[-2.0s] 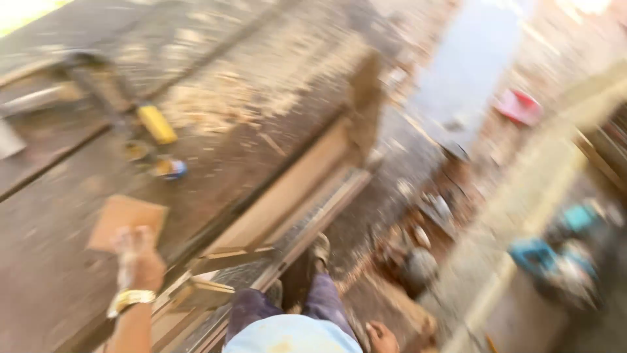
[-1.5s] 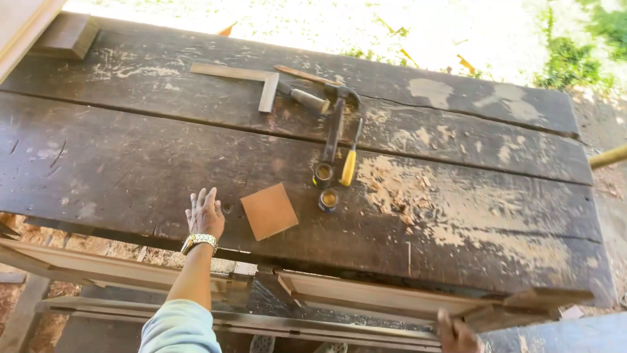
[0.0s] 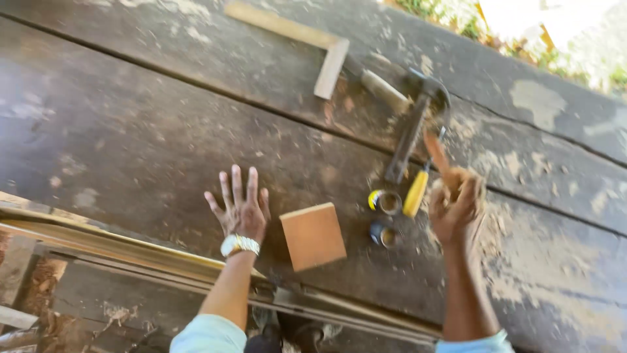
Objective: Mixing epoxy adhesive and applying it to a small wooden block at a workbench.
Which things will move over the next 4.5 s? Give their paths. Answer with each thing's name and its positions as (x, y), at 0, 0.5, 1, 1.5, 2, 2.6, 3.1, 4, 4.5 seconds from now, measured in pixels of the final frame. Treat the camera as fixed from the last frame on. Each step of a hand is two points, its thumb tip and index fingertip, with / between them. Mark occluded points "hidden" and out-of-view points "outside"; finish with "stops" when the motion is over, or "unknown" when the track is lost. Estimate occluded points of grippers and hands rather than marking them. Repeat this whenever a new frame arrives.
small blue-label epoxy can: (383, 235) (396, 279) outside outside outside (362, 343) (397, 253) (399, 270) (390, 264)
round metal can lid: (389, 237) (408, 284) outside outside outside outside (402, 255) (401, 269) (396, 265)
wooden stirring stick: (444, 169) (402, 299) outside outside outside (459, 289) (458, 278) (455, 257) (455, 257)
metal try square: (291, 28) (291, 28) (291, 28) (291, 28) (291, 28) (291, 28) (291, 28) (388, 79) (498, 346)
left hand: (264, 192)/(254, 169) (267, 210)/(249, 185) outside outside outside outside/(374, 339) (404, 267)/(401, 238) (398, 276)/(398, 253) (404, 279)/(393, 251)
right hand: (431, 185)/(445, 183) (394, 291)/(416, 273) outside outside outside (446, 268)/(448, 271) (441, 197)/(448, 187) (439, 83)/(433, 75) outside

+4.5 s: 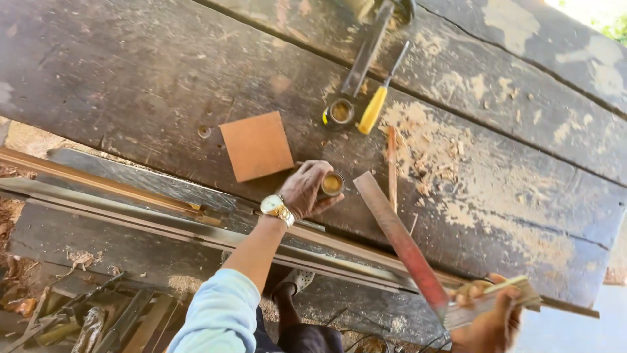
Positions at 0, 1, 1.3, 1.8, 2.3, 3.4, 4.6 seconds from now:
metal try square: (409, 255) (388, 253) (377, 255) (370, 256) (366, 263) (422, 208) (428, 193)
yellow-handled chisel: (380, 94) (380, 94) (380, 94) (380, 94) (380, 94) (380, 94) (398, 136)
left hand: (340, 198)/(331, 170) (339, 198)/(329, 169) (339, 197)/(329, 168) (340, 196)/(331, 168) (339, 200)/(334, 168) (342, 195)/(341, 157) (337, 200)/(333, 170)
right hand: (517, 289)/(498, 278) (479, 286)/(462, 278) (452, 287)/(435, 282) (424, 294)/(409, 290) (434, 314)/(417, 303) (479, 274)/(460, 258) (393, 131)/(393, 129)

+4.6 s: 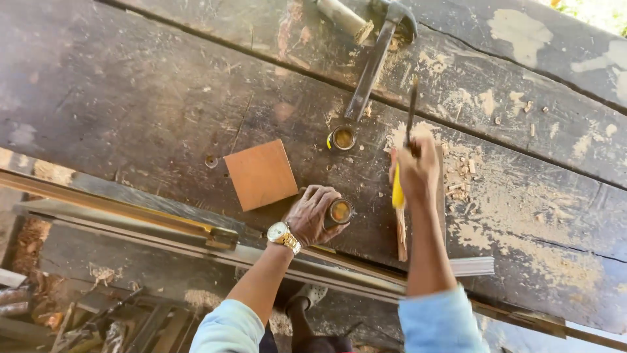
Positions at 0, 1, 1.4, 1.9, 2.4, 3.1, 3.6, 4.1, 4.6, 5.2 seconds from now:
round metal can lid: (340, 211) (345, 212) (345, 214) (346, 215) (348, 216) (374, 203) (373, 190) stops
yellow-handled chisel: (405, 157) (373, 272) (362, 255) (362, 273) (396, 263) (378, 254) (401, 245) (453, 219) (494, 233) (442, 239)
right hand: (400, 150)/(400, 148) (368, 238)/(358, 238) (357, 220)/(368, 247) (359, 217)/(358, 238) (354, 213)/(371, 235) (380, 207)/(374, 224) (370, 204)/(384, 220) (449, 196)/(448, 203) (472, 197)/(475, 187) (400, 211)/(410, 205)

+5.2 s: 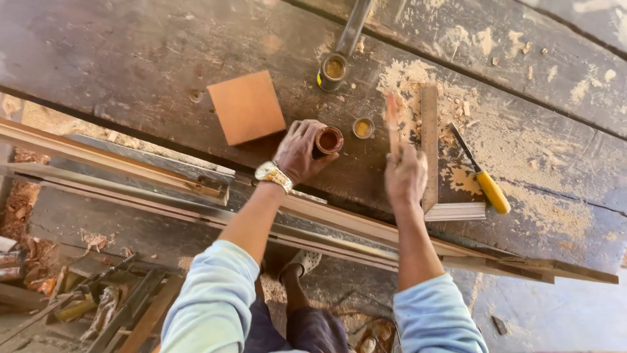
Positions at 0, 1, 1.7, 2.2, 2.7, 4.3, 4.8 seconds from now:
square wooden block: (246, 108) (249, 125) (399, 349) (512, 323) outside (607, 131) (587, 109)
small blue-label epoxy can: (328, 141) (143, 226) (375, 337) outside outside (574, 196) (574, 196)
wooden stirring stick: (394, 137) (178, 148) outside outside outside (621, 167) (614, 141)
metal try square: (429, 157) (429, 157) (429, 157) (429, 157) (429, 157) (444, 120) (380, 85)
left hand: (338, 155)/(326, 127) (145, 248)/(176, 207) (338, 317)/(366, 295) (492, 317)/(518, 338) outside/(599, 308) (462, 165)/(444, 180) outside
right hand: (393, 155)/(404, 148) (240, 169)/(274, 116) outside unknown

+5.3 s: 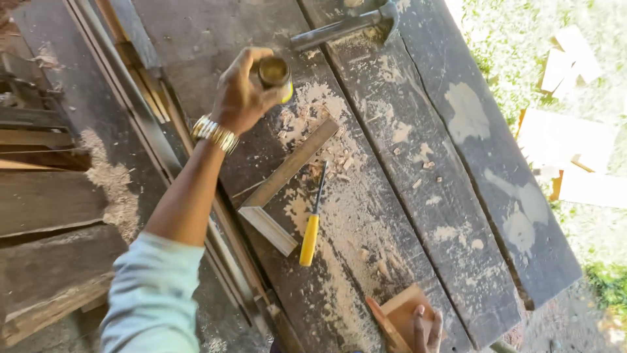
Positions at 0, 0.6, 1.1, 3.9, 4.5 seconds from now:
square wooden block: (407, 316) (400, 291) (367, 290) stops
small yellow-label epoxy can: (274, 77) outside outside outside outside
wooden stirring stick: (388, 327) (381, 331) outside outside outside
metal try square: (285, 169) (285, 169) (285, 169) hidden outside
left hand: (285, 84)/(267, 56) outside/(196, 336) outside outside outside
right hand: (394, 334)/(395, 324) outside/(421, 314) outside unknown

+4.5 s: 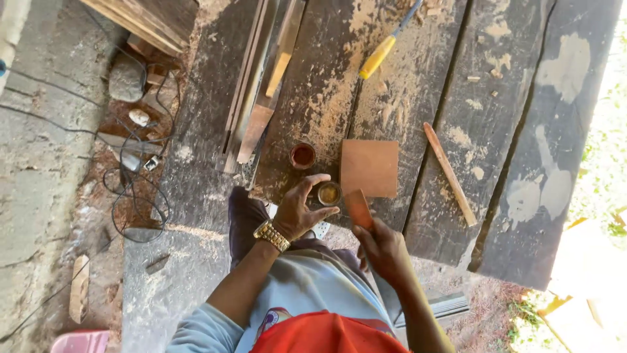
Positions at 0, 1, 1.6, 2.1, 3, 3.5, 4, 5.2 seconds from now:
metal try square: (380, 265) (371, 258) (377, 268) (377, 270) (382, 260) (379, 261) (374, 256) (497, 179)
left hand: (336, 210)/(324, 175) (337, 215)/(326, 180) (341, 213)/(329, 182) (342, 213)/(331, 180) (337, 220)/(334, 187) (333, 218)/(329, 179) (337, 218)/(327, 185) (336, 205)/(340, 194)
right hand: (360, 225)/(362, 232) (347, 228)/(351, 240) (353, 226)/(360, 241) (352, 227)/(360, 241) (353, 241)/(368, 248) (349, 239)/(362, 248) (351, 221)/(354, 233) (464, 155)/(480, 135)

